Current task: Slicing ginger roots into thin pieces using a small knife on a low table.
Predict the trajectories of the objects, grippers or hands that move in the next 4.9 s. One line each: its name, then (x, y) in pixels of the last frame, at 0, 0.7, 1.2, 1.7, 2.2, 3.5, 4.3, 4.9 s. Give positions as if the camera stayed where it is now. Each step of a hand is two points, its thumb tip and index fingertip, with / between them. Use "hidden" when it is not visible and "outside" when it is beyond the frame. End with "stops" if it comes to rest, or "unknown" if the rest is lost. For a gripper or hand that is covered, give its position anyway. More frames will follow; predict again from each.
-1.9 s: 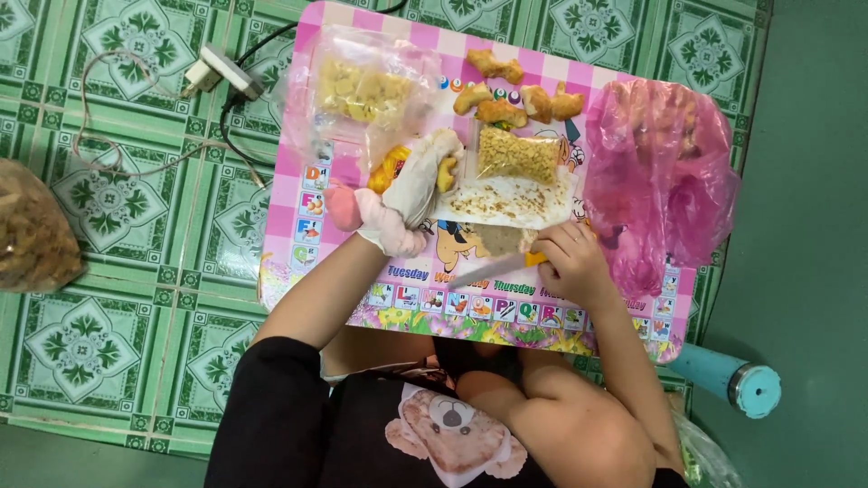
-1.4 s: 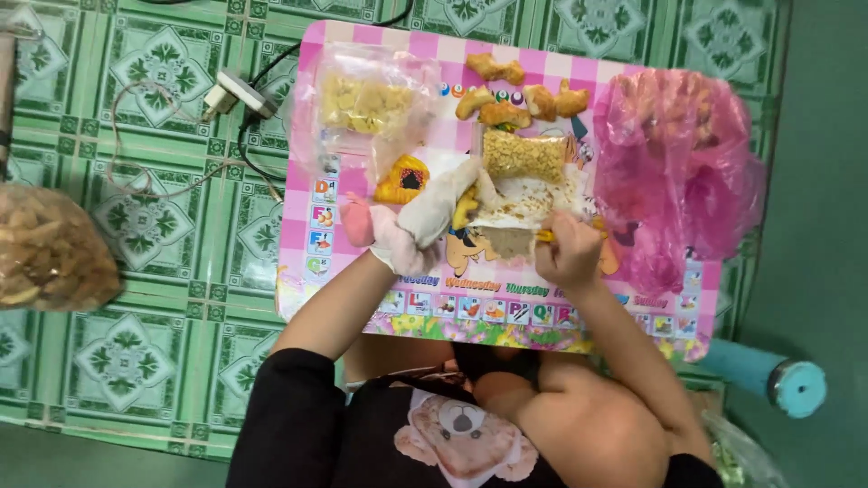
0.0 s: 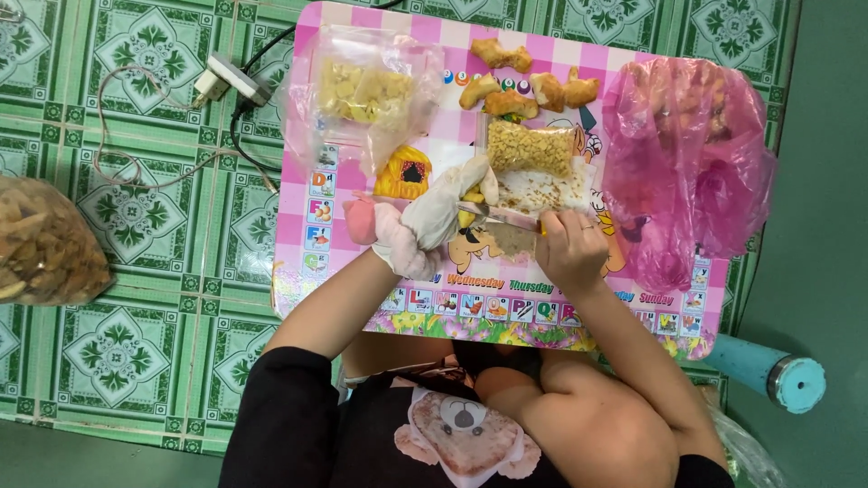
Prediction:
small knife with orange handle: (518, 220) (521, 220) (522, 220) (522, 220) (522, 225) (514, 242) (517, 239) (529, 234)
left hand: (489, 161)/(482, 192) (492, 181)/(492, 188) (487, 177)/(503, 182) (489, 171)/(508, 177) (494, 173)/(497, 187) (487, 177)/(499, 196) (497, 174)/(494, 196) (499, 177)/(490, 198)
right hand: (542, 221)/(542, 217) (535, 233)/(545, 212) (535, 233)/(546, 212) (534, 230)/(544, 213) (535, 234)/(542, 221) (524, 248)/(535, 232) (527, 249)/(541, 233) (529, 252)/(543, 234)

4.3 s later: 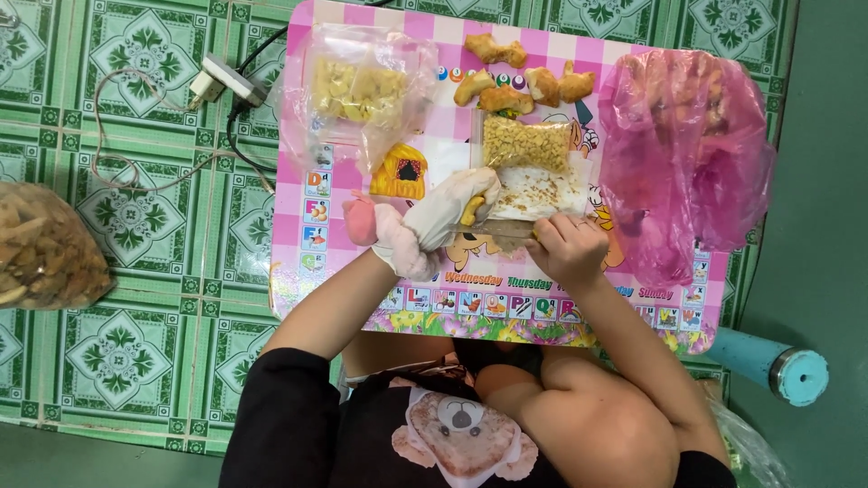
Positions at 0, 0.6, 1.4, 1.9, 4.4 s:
small knife with orange handle: (515, 236) (527, 231) (753, 256) (732, 264) hidden
partly peeled ginger piece: (472, 210) (472, 211) (400, 164) (256, 214) hidden
pink checkered low table: (503, 178) (503, 178) (503, 178) (517, 191) (520, 184)
left hand: (493, 170)/(491, 192) (495, 174)/(487, 195) (429, 127)/(421, 142) (261, 254)/(257, 190) (221, 291)/(247, 279)
right hand: (525, 246)/(540, 229) (527, 249)/(541, 230) (740, 244)/(742, 245) (728, 248)/(724, 271) outside

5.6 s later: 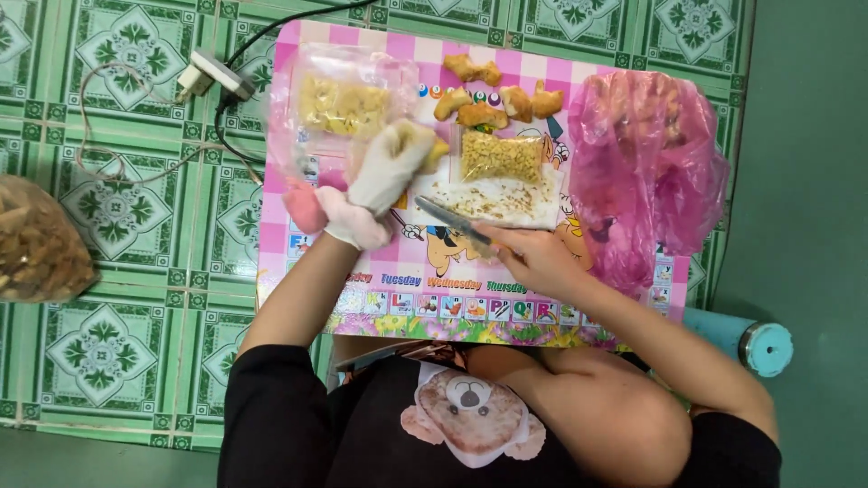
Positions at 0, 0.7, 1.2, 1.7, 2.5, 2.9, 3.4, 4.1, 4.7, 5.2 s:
small knife with orange handle: (475, 233) (522, 216) (516, 216) (501, 216) (503, 213) (495, 225) (497, 232) (504, 213) (498, 226) (503, 216)
partly peeled ginger piece: (434, 153) (432, 156) (439, 166) (454, 195) (458, 204) (460, 203) (462, 209) (456, 190) (467, 195) (466, 207)
left hand: (432, 129)/(427, 136) (441, 139)/(438, 143) (451, 185)/(457, 147) (471, 226)/(472, 168) (479, 230)/(490, 173) (477, 227)/(486, 190) (486, 240)/(493, 200) (464, 224)/(471, 155) (476, 228)/(484, 159) (472, 241)/(482, 171)
right hand: (495, 248)/(474, 231) (542, 244)/(523, 222) (522, 233)/(521, 215) (516, 235)/(501, 224) (521, 237)/(502, 226) (516, 244)/(496, 234) (515, 247)/(495, 238) (523, 235)/(505, 220) (521, 241)/(501, 229) (525, 236)/(503, 219)

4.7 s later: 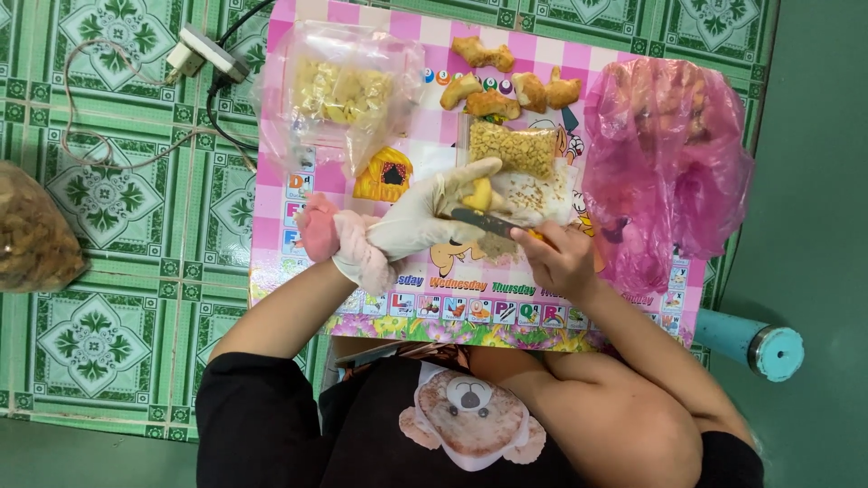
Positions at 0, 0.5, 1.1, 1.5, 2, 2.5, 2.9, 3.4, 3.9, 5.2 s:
partly peeled ginger piece: (476, 197) (474, 209) (474, 201) (472, 201) (474, 205) (472, 205) (476, 213) (476, 223) stops
left hand: (484, 234)/(495, 158) (480, 246)/(493, 170) (483, 238)/(498, 177) (477, 237)/(495, 167) (478, 235)/(492, 182) (477, 230)/(492, 177) (483, 238)/(494, 198) (482, 248)/(486, 224) (487, 240)/(487, 223) (493, 257)/(480, 228)
right hand: (530, 245)/(510, 233) (535, 240)/(513, 222) (533, 243)/(509, 228) (529, 250)/(506, 241) (531, 249)/(507, 237) (541, 242)/(532, 217) (529, 245)/(542, 234) stops

